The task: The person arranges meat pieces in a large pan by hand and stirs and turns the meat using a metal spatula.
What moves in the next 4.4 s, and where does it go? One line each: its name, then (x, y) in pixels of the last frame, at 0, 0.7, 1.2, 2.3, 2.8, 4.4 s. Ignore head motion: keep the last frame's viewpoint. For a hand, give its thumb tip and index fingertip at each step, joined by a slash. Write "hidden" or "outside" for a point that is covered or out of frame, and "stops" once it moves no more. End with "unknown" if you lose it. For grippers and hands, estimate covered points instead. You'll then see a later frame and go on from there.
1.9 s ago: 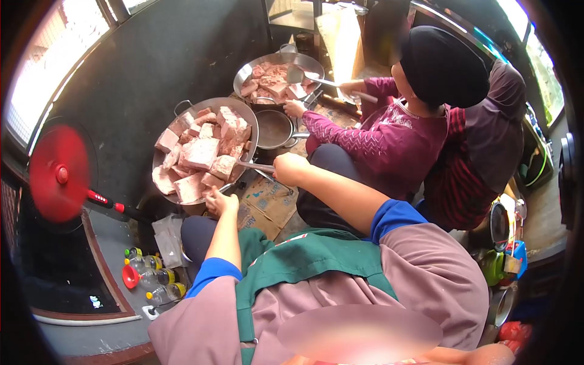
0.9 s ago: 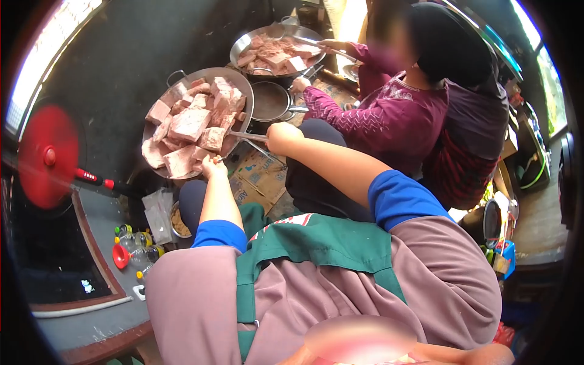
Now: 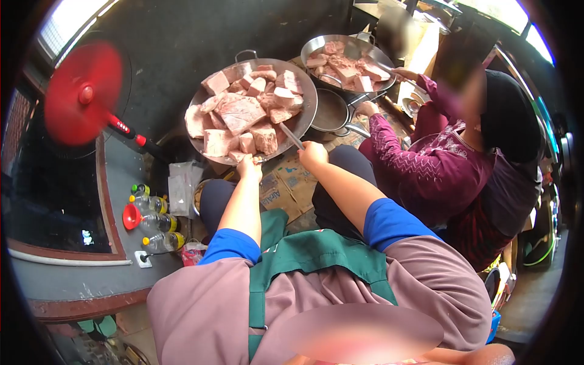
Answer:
long metal spatula: (289, 135) (276, 127) (269, 110) (241, 81) (267, 84) (266, 82)
left hand: (251, 153)/(249, 155) (247, 154)/(243, 159) (247, 153)/(243, 157) (232, 158)/(242, 156) (231, 157)/(240, 157) (190, 224)/(184, 223)
right hand: (298, 151)/(302, 146) (286, 139)/(289, 133) (277, 119)/(281, 112) (234, 64)/(240, 66) (267, 65)/(270, 67) (275, 56)/(278, 66)

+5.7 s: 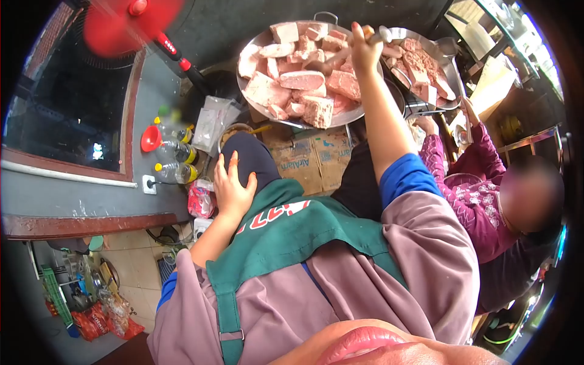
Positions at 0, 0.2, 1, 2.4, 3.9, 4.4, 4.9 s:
long metal spatula: (347, 52) (359, 53) (397, 26) (371, 54) (394, 107) (372, 131) (355, 128)
left hand: (252, 176)/(235, 153) (256, 171)/(240, 149) (256, 167)/(243, 146) (257, 167)/(243, 146) (296, 190)/(287, 172) (304, 204)/(299, 199) (301, 201)/(300, 197)
right hand: (360, 23)/(362, 34) (383, 27)/(384, 40) (410, 5)/(412, 25) (383, 27)/(386, 42) (388, 106)/(393, 101) (367, 180)/(361, 146) (346, 181)/(347, 166)

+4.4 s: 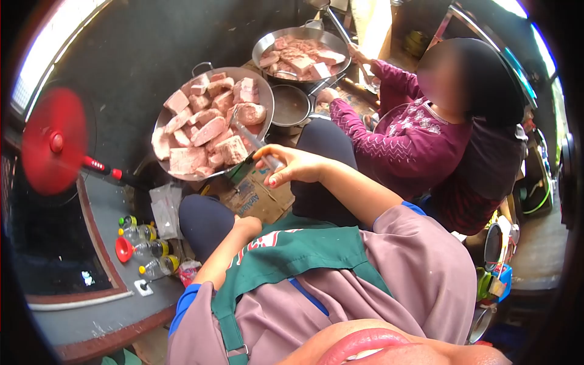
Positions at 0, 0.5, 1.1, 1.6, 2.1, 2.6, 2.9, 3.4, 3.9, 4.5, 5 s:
long metal spatula: (254, 141) (252, 147) (238, 109) (233, 113) (234, 120) (238, 122) (232, 98) (236, 119) (236, 123) (233, 105) (230, 82)
left hand: (261, 232)/(257, 230) (258, 231)/(258, 228) (219, 250)/(213, 240) (219, 279)/(216, 270) stops
right hand: (272, 181)/(257, 158) (271, 192)/(267, 180) (264, 138)/(260, 117) (250, 137)/(252, 143) (255, 141)/(259, 148) (258, 147)/(266, 149) (258, 132)/(264, 134) (255, 140)/(260, 148) (255, 143)/(260, 151) (248, 125)/(256, 130) (244, 112)/(252, 115)

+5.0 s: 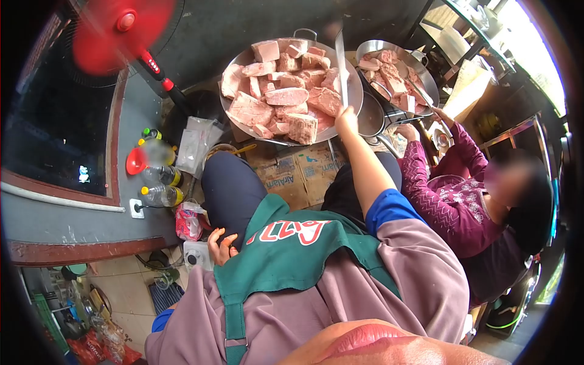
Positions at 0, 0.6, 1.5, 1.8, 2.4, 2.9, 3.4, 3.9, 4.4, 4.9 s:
long metal spatula: (342, 68) (359, 51) (338, 120) stops
left hand: (233, 246)/(233, 237) (232, 245)/(232, 237) outside unknown
right hand: (340, 103)/(344, 110) (349, 98)/(355, 102) (329, 163)/(337, 161) (328, 164)/(336, 162) (327, 164)/(336, 163) (327, 163)/(334, 162) (327, 164)/(335, 163) stops

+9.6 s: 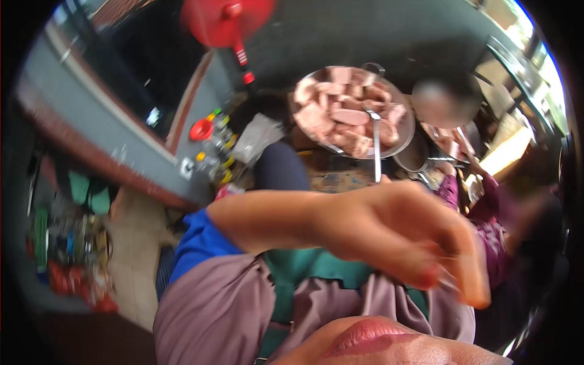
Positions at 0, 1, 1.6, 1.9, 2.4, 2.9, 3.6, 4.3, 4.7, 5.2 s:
long metal spatula: (377, 146) (375, 146) (376, 137) (373, 140) hidden hidden hidden hidden (376, 143) (375, 78)
left hand: (431, 282)/(450, 300) (472, 323)/(458, 339) outside outside outside unknown
right hand: (366, 186)/(377, 180) (369, 185)/(379, 179) (366, 181)/(373, 176) (366, 180)/(371, 179) (359, 180)/(363, 182) (360, 182)/(364, 182) (360, 181)/(364, 180) (360, 178)/(363, 175) (370, 173)/(374, 175) (380, 121)/(384, 110)

